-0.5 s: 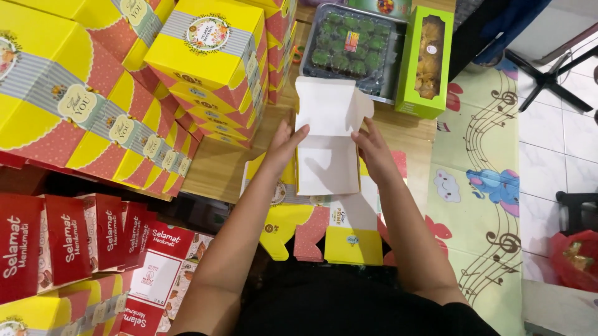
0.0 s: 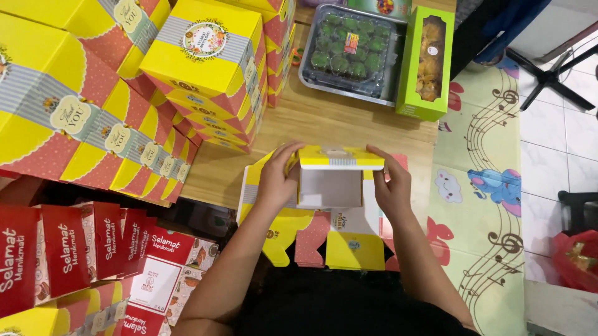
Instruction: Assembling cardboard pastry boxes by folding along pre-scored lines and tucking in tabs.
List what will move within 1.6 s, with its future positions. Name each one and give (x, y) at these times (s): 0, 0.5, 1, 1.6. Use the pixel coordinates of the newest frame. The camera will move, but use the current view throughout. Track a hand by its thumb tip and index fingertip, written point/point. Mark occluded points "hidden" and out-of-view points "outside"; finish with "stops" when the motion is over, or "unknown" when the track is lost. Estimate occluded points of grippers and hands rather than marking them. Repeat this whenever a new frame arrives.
left hand: (299, 165)/(305, 144) (305, 172)/(305, 142) (310, 189)/(301, 155) (289, 184)/(298, 151)
right hand: (375, 163)/(368, 147) (365, 173)/(363, 150) (347, 188)/(357, 157) (346, 178)/(352, 156)

